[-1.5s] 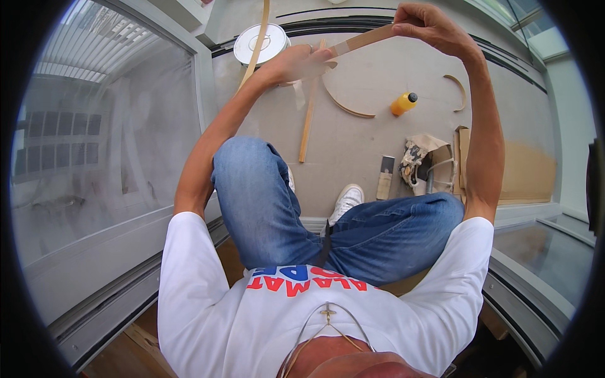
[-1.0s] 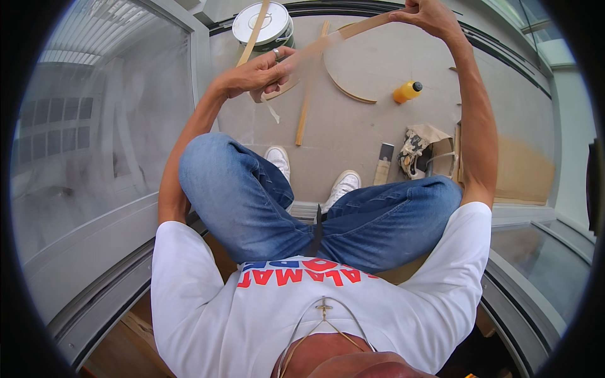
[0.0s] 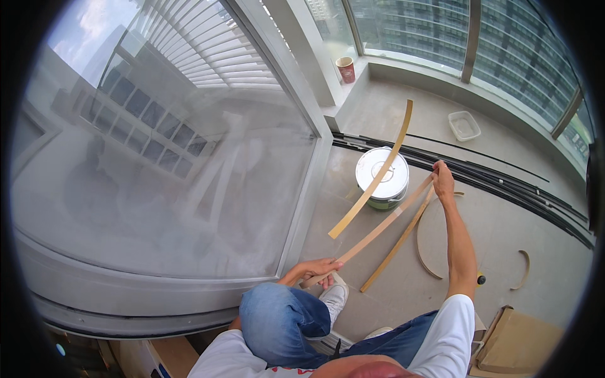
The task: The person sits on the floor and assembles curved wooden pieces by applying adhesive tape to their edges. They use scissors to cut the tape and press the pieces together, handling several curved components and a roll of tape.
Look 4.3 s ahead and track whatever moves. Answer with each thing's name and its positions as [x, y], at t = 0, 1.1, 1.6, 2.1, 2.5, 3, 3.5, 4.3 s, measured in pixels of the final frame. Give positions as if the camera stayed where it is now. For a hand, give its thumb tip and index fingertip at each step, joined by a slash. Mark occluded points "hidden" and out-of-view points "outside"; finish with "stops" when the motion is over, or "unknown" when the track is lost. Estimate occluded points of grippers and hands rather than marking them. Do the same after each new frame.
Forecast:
roll of wood veneer edge banding: [320, 280] [325, 289] [333, 291] [327, 294] [323, 300] [315, 301] [322, 303] [325, 296]
left hand: [342, 265]/[339, 269] [344, 271]/[338, 285] [355, 275]/[352, 284] [347, 279]/[343, 291] [346, 284]/[342, 295] [333, 283]/[331, 294] [341, 287]/[338, 297] [348, 290]/[346, 296]

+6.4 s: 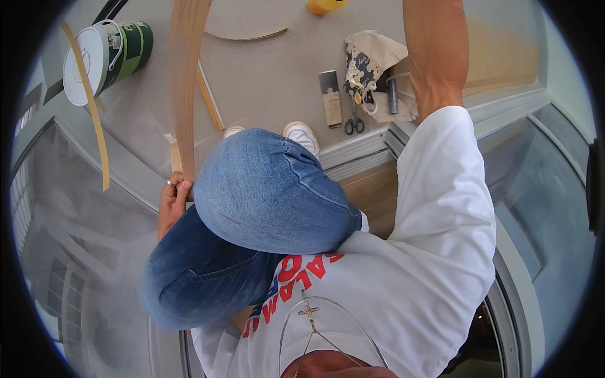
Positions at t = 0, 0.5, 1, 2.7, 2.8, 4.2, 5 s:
roll of wood veneer edge banding: [180, 165] hidden hidden [422, 169] [423, 178] [418, 185] [396, 168]
black-handled scissors: [354, 121] [354, 121] [347, 110] [445, 155] [444, 155] [426, 149] [416, 153]

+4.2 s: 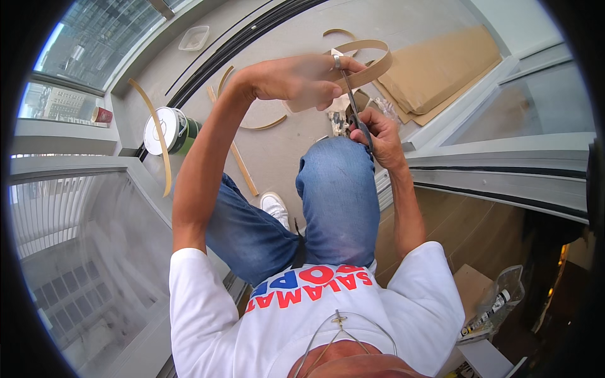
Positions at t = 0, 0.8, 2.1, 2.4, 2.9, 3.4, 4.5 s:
roll of wood veneer edge banding: [310, 98] [320, 115] [335, 124] [333, 125] [332, 82] [309, 72] [326, 85]
long curled veneer strip: hidden hidden hidden [391, 121] [382, 164] [382, 130] [293, 157]
black-handled scissors: [355, 115] [364, 131] [371, 143] [375, 144] hidden hidden hidden
left hand: [349, 93]/[360, 76] [350, 114]/[375, 95] [365, 128]/[381, 116] [361, 130]/[388, 117] [339, 53]/[358, 49] [292, 18]/[331, 28] [337, 43]/[357, 37]
right hand: [350, 133]/[356, 131] [362, 148]/[366, 142] [361, 158]/[366, 153] [375, 162]/[368, 153] [364, 184]/[373, 182] [373, 166]/[372, 165] [387, 61]/[383, 52]

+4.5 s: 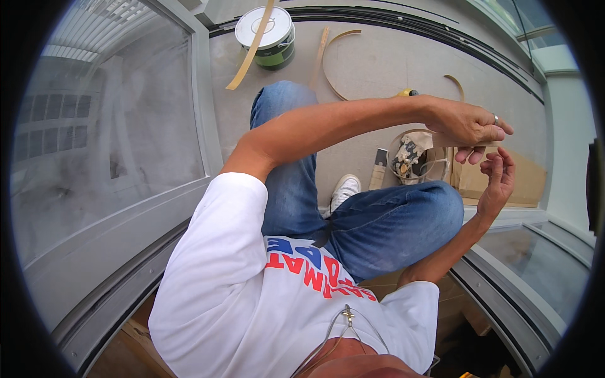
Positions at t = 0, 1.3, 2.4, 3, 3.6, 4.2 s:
roll of wood veneer edge banding: [463, 140] [494, 56] [489, 37] [420, 9] [422, 12] [412, 17]
piece of masking tape: hidden hidden hidden [318, 81] [444, 75] [474, 23]
left hand: [503, 134]/[504, 133] [499, 36]/[494, 64] [496, 39]/[477, 50] outside/[410, 1] outside/[414, 6] [414, 0]/[409, 16]
right hand: [498, 159]/[498, 149] [444, 99]/[446, 91] [236, 69]/[235, 73] [319, 89]/[323, 79] [450, 89]/[446, 72] [470, 40]/[468, 39]

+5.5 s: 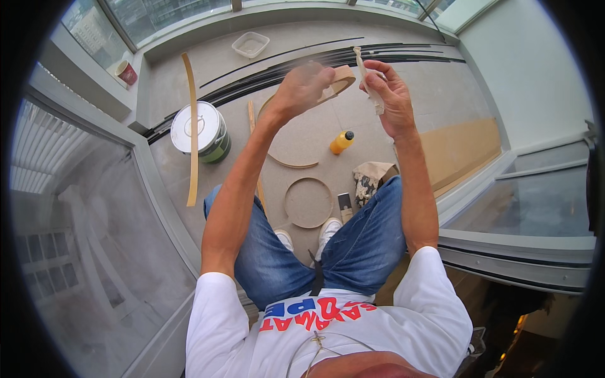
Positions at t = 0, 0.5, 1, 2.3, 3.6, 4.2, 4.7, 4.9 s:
roll of wood veneer edge banding: [331, 83] [340, 81] [337, 77] [359, 73] [362, 88] [363, 90] [364, 101] [362, 109]
piece of masking tape: [367, 77] [358, 81] [356, 82] [360, 63] [376, 80] [386, 80] [374, 93] [374, 92]
left hand: [332, 70]/[324, 86] [343, 81]/[332, 89] [349, 90]/[337, 89] [343, 69]/[341, 89] [368, 102]/[358, 85] [368, 102]/[369, 83] [377, 121]/[371, 96] [376, 129]/[367, 106]
right hand: [370, 77]/[366, 66] [358, 77]/[365, 70] [363, 75]/[366, 76] [359, 78]/[354, 72] [393, 79]/[388, 74] [399, 79]/[393, 72] [381, 89]/[377, 85] [371, 93]/[369, 91]

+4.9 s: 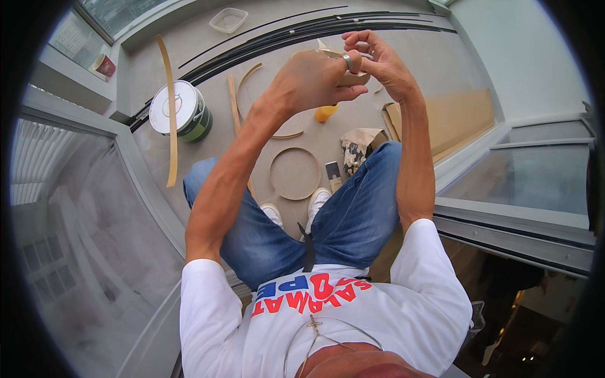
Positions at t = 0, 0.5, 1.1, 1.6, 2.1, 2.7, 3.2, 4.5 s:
roll of wood veneer edge banding: [345, 72] [332, 60] [333, 54] [327, 60] [331, 67] [326, 64] [325, 68] [202, 227]
piece of masking tape: [357, 53] [356, 50] [355, 45] [349, 48] [353, 52] hidden hidden [190, 216]
left hand: [361, 92]/[350, 68] [351, 77]/[330, 58] [346, 53]/[325, 43] [341, 49]/[324, 45] [342, 51]/[328, 49] [343, 70]/[326, 55] [339, 66]/[329, 48] [191, 232]/[191, 233]
right hand: [354, 54]/[352, 53] [350, 53]/[352, 66] [347, 55]/[346, 50] [329, 58]/[339, 43] [342, 62]/[344, 58] [349, 49]/[344, 65] [352, 42]/[341, 56] [327, 141]/[325, 139]

